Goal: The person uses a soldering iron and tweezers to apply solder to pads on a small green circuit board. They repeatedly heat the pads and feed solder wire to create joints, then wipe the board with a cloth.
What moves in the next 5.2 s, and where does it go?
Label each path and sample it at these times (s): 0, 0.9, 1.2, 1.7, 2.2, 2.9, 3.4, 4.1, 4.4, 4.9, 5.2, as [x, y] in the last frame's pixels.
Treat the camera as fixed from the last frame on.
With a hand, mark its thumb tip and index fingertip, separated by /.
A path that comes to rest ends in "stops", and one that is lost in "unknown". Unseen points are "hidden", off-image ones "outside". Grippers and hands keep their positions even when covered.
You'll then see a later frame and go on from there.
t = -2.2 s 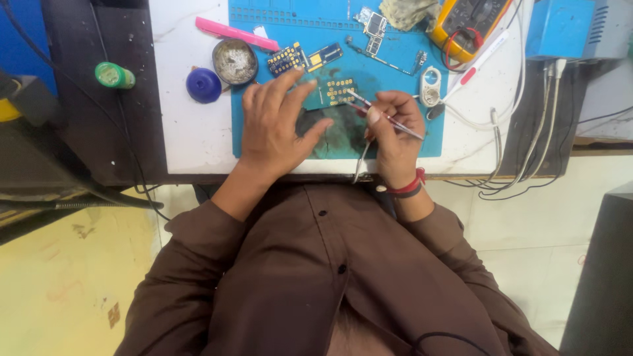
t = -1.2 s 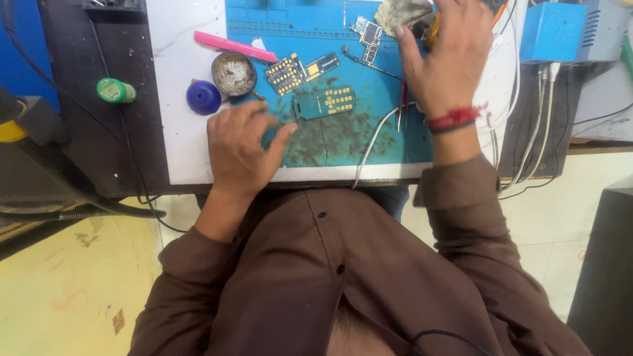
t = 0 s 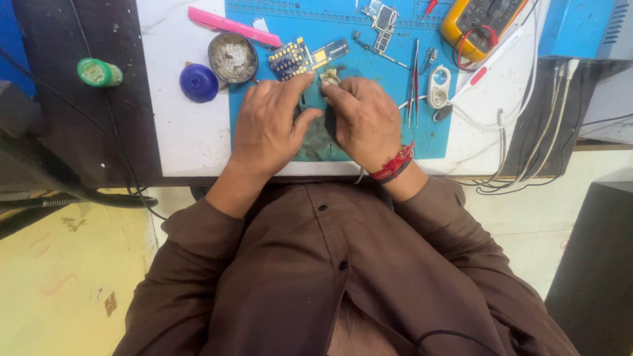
small green circuit board: [318, 94] [333, 92] [313, 95] [312, 94] [328, 91] [330, 93] [314, 96] [333, 95] stops
red metal tweezers: [413, 83] [413, 83] [413, 83] [413, 83] [413, 83] [413, 83] [413, 83] [412, 75] [445, 61] [410, 118] [342, 135]
stained beige cloth: [330, 79] [341, 124] [319, 84] [322, 87] [329, 111] [326, 119] [341, 88] [365, 35] stops
round tin of flux: [232, 58] [232, 58] [232, 58] [232, 58] [232, 58] [232, 58] [232, 58] [232, 58] [232, 58] [240, 76] [284, 120]
left hand: [318, 112]/[309, 76] [318, 113]/[308, 75] [318, 113]/[308, 73] [315, 113]/[308, 75] [317, 114]/[307, 74] [317, 114]/[306, 77] [319, 115]/[308, 74] [322, 120]/[309, 79] [310, 117]/[288, 83] [269, 92]/[225, 57] [311, 137]/[265, 102]
right hand: [332, 96]/[318, 78] [335, 127]/[340, 111] [314, 83]/[304, 63] [314, 75]/[307, 62] [324, 107]/[323, 99] [325, 119]/[323, 116] [326, 106]/[322, 100] [402, 88]/[419, 76] [434, 79]/[438, 67] [388, 110]/[398, 101] [327, 134]/[330, 124]

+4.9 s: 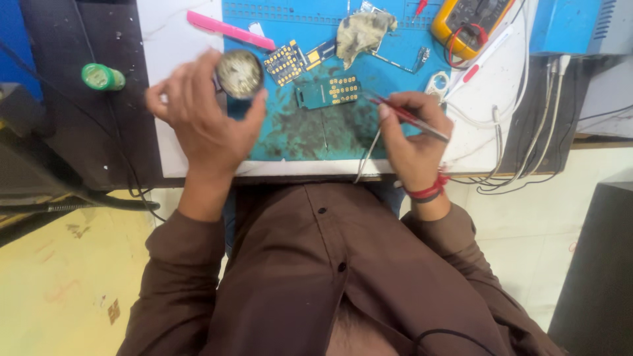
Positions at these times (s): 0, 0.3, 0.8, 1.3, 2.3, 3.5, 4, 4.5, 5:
red metal tweezers: [405, 116] [339, 132] [330, 132] [327, 136] [363, 124] [337, 119] [332, 148] [151, 187] [94, 206]
round tin of flux: [238, 75] [282, 118] [286, 117] [286, 118] [180, 41] stops
left hand: [267, 90]/[223, 56] [309, 135]/[263, 101] [307, 134]/[268, 107] [306, 134]/[269, 108] [296, 114]/[273, 75] [308, 105]/[309, 87] [299, 133]/[307, 111] [202, 172]/[171, 170] [130, 211]/[134, 187]
right hand: [384, 107]/[393, 99] [324, 131]/[327, 121] [314, 128]/[313, 117] [309, 129]/[307, 118] [354, 120]/[354, 109] [339, 141]/[326, 132] [308, 142]/[310, 128] unknown

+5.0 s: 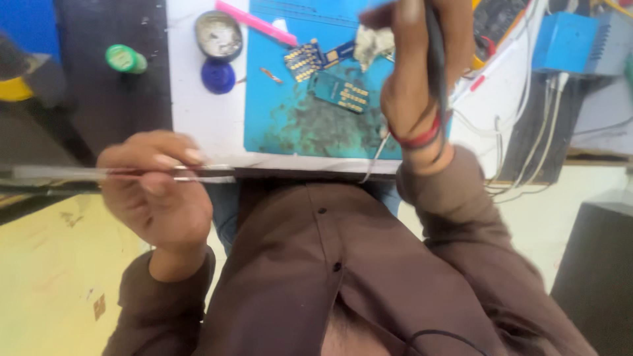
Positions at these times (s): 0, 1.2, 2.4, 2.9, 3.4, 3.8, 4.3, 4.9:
red metal tweezers: [139, 173] hidden [285, 122] [290, 91] [299, 95] stops
soldering iron: [435, 59] [439, 101] [381, 87] [394, 117] [383, 150] [379, 150] [377, 153] [373, 156]
left hand: [170, 182]/[171, 163] outside [313, 118]/[310, 101] [315, 95]/[311, 83] [323, 93]/[319, 84] [323, 94]/[319, 88] [322, 98]/[318, 91] [321, 99]/[317, 93]
right hand: [401, 1]/outside [417, 128]/[429, 110] [354, 117]/[371, 83] [389, 128]/[395, 109] [366, 134]/[373, 131] [359, 133]/[368, 128] [356, 136]/[365, 130] [353, 137]/[361, 130]

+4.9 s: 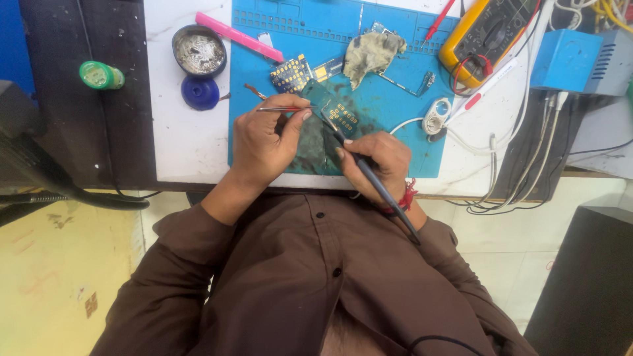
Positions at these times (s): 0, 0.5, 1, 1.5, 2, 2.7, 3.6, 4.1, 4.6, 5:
red metal tweezers: [285, 110] [284, 109] [284, 109] [284, 109] [284, 109] [284, 109] [285, 109] [283, 106] [273, 105] [277, 99]
soldering iron: [364, 168] [367, 167] [364, 165] [363, 166] [364, 167] [368, 164] [371, 161] [363, 137] [378, 138] [378, 164]
left hand: [307, 111]/[302, 104] [306, 110]/[301, 103] [306, 110]/[301, 103] [306, 110]/[302, 104] [306, 110]/[302, 104] [306, 110]/[302, 104] [307, 111]/[302, 104] [306, 111]/[301, 102] [300, 109]/[293, 96] [298, 103]/[292, 94]
right hand: [343, 148]/[351, 142] [344, 148]/[351, 142] [342, 149]/[351, 144] [341, 150]/[351, 144] [341, 149]/[350, 144] [346, 145]/[355, 140] [351, 140]/[360, 136] [336, 133]/[349, 101] [357, 128]/[373, 94] [361, 148]/[369, 132]

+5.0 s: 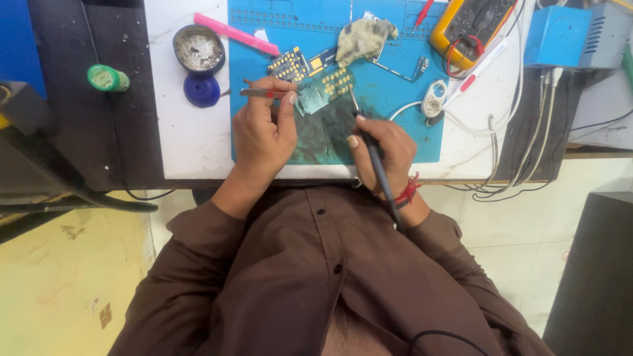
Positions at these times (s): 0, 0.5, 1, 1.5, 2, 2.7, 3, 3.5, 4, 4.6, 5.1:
red metal tweezers: [270, 93] [284, 109] [278, 104] stops
soldering iron: [373, 153] [361, 153] [361, 154] [359, 154] [355, 158] stops
left hand: [291, 96]/[285, 88] [305, 103]/[297, 97] [301, 99]/[292, 95] stops
right hand: [355, 138]/[362, 122] [339, 136]/[349, 128] [338, 134]/[348, 129] [336, 137]/[347, 131] [333, 140]/[343, 133] stops

